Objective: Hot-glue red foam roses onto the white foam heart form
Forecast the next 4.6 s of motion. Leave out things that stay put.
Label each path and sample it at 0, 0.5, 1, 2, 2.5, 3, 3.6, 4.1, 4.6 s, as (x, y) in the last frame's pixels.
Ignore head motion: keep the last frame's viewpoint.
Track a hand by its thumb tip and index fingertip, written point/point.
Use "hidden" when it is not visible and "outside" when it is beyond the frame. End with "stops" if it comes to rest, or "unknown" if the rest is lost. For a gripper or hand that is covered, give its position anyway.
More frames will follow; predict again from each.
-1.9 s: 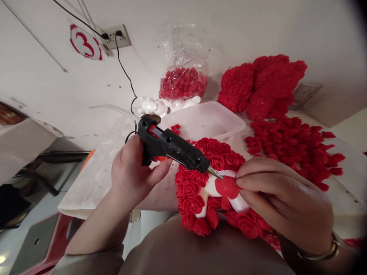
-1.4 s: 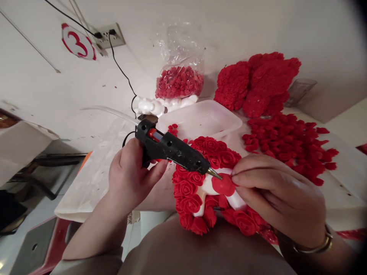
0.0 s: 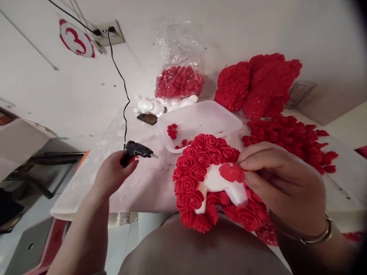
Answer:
black hot glue gun: (136, 150) (148, 162) stops
rose-covered white foam form: (213, 182) (213, 182) (213, 171) (210, 163) (212, 162) (213, 162) (210, 163) (208, 164) (218, 190)
red foam petal: (232, 173) (229, 164) (241, 197) hidden hidden hidden hidden hidden hidden
left hand: (135, 160)/(128, 163) (148, 168)/(144, 161) (196, 212)/(191, 206) (202, 205)/(200, 198) (199, 202)/(198, 196) (193, 203)/(192, 194) (187, 198)/(195, 185) (191, 209)/(194, 188) (150, 171)/(147, 160)
right hand: (243, 166)/(240, 171) (239, 160)/(236, 164) (249, 184)/(238, 185) unknown

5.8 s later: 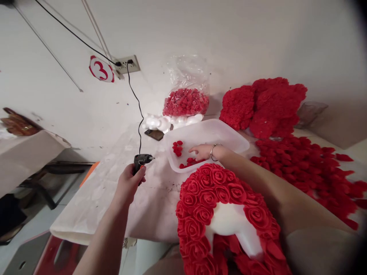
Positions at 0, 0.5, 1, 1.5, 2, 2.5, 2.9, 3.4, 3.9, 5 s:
black hot glue gun: (142, 160) (150, 161) (152, 162) (154, 157) (175, 146) (183, 142) (186, 143) (185, 145) stops
red foam petal: hidden hidden (188, 161) (218, 144) (237, 160) (244, 163) (246, 165) (245, 168) (246, 167) (248, 165)
left hand: (145, 166)/(142, 170) (153, 168)/(150, 170) (154, 169)/(150, 171) (156, 165)/(151, 162) (175, 157)/(165, 149) (183, 154)/(167, 145) (183, 155)/(168, 144) (180, 156)/(167, 145) (179, 155)/(167, 147) (183, 155)/(168, 150)

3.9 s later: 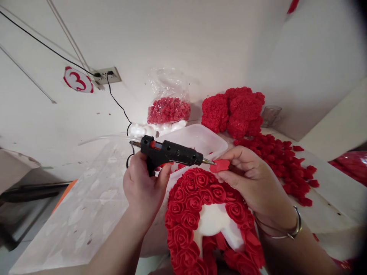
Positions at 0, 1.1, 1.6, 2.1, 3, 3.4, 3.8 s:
black hot glue gun: (168, 153) (168, 153) (147, 150) (130, 183) (134, 200) stops
rose-covered white foam form: (211, 220) (211, 220) (211, 220) (211, 220) (202, 216) (202, 213) (200, 211)
red foam petal: (220, 166) (221, 164) (243, 174) (220, 236) (204, 245) hidden hidden
left hand: (162, 162)/(150, 155) (166, 162)/(151, 158) (153, 160)/(138, 157) (130, 192)/(123, 186) (159, 259)/(167, 241) (175, 261)/(181, 244) (175, 252)/(181, 239)
right hand: (214, 173)/(218, 166) (215, 170)/(218, 163) (235, 182)/(243, 172) (227, 231)/(220, 234) (218, 250)/(200, 246) (212, 244)/(196, 239) (205, 236)/(191, 232)

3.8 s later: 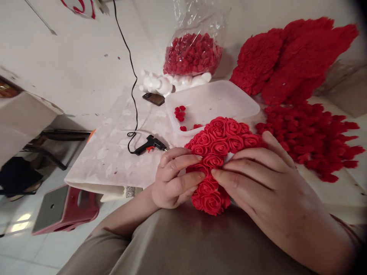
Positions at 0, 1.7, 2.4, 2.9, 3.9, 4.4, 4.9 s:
black hot glue gun: (151, 143) (151, 143) (151, 143) (151, 143) (151, 143) (152, 144) (125, 103)
rose-covered white foam form: (221, 162) (232, 174) stops
red foam petal: hidden hidden hidden hidden (306, 89) (298, 106) (291, 120)
left hand: (195, 188)/(202, 179) (187, 213)/(190, 170) (190, 118)/(187, 113) (195, 115)/(192, 111) (188, 94)/(189, 91) (152, 151)/(146, 147) (133, 113)/(127, 116)
right hand: (229, 181)/(213, 176) (284, 144)/(282, 137) (266, 138)/(264, 137) (273, 136)/(270, 136) (291, 99)/(309, 83) unknown

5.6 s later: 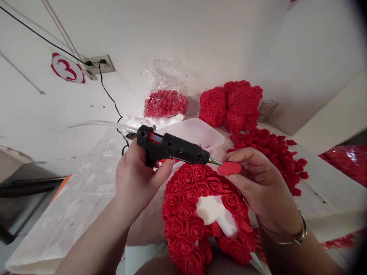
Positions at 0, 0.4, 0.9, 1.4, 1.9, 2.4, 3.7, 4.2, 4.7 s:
black hot glue gun: (168, 147) (171, 147) (171, 147) (171, 148) (150, 146) (119, 176) (128, 187) stops
rose-covered white foam form: (205, 214) (205, 214) (205, 214) (205, 214) (205, 214) (205, 214) (194, 184) (193, 184) (188, 183)
red foam petal: (229, 169) (229, 168) (229, 168) (229, 168) (237, 163) (239, 241) (201, 210) hidden hidden
left hand: (165, 159)/(157, 152) (165, 159)/(159, 152) (164, 160)/(158, 152) (164, 159)/(156, 154) (152, 158)/(141, 153) (122, 184)/(111, 189) (178, 242)/(178, 215) (180, 241)/(181, 218) (172, 238)/(174, 212)
right hand: (223, 173)/(230, 163) (223, 173)/(230, 164) (222, 172)/(230, 163) (223, 172)/(231, 164) (230, 166)/(238, 161) (240, 241)/(246, 240) (208, 207)/(205, 214) (202, 205)/(196, 212) (195, 202)/(192, 207)

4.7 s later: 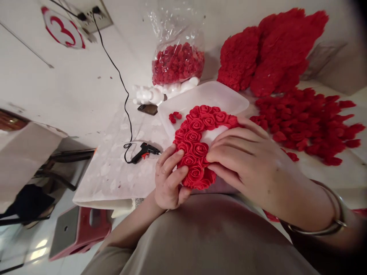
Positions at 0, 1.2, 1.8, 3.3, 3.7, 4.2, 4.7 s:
rose-covered white foam form: (204, 145) (205, 148) (214, 151) (226, 175) stops
red foam petal: hidden hidden hidden hidden hidden (215, 108) (248, 114)
left hand: (189, 191)/(190, 170) (193, 198)/(196, 171) (192, 199)/(194, 171) (185, 136)/(183, 133) (186, 125)/(183, 123) (220, 113)/(220, 104) (238, 132)/(275, 94)
right hand: (213, 161)/(209, 166) (214, 165)/(208, 169) (252, 154)/(249, 151) (256, 125)/(251, 127) (268, 118)/(262, 122) (243, 134)/(247, 114) (242, 123)/(248, 111)

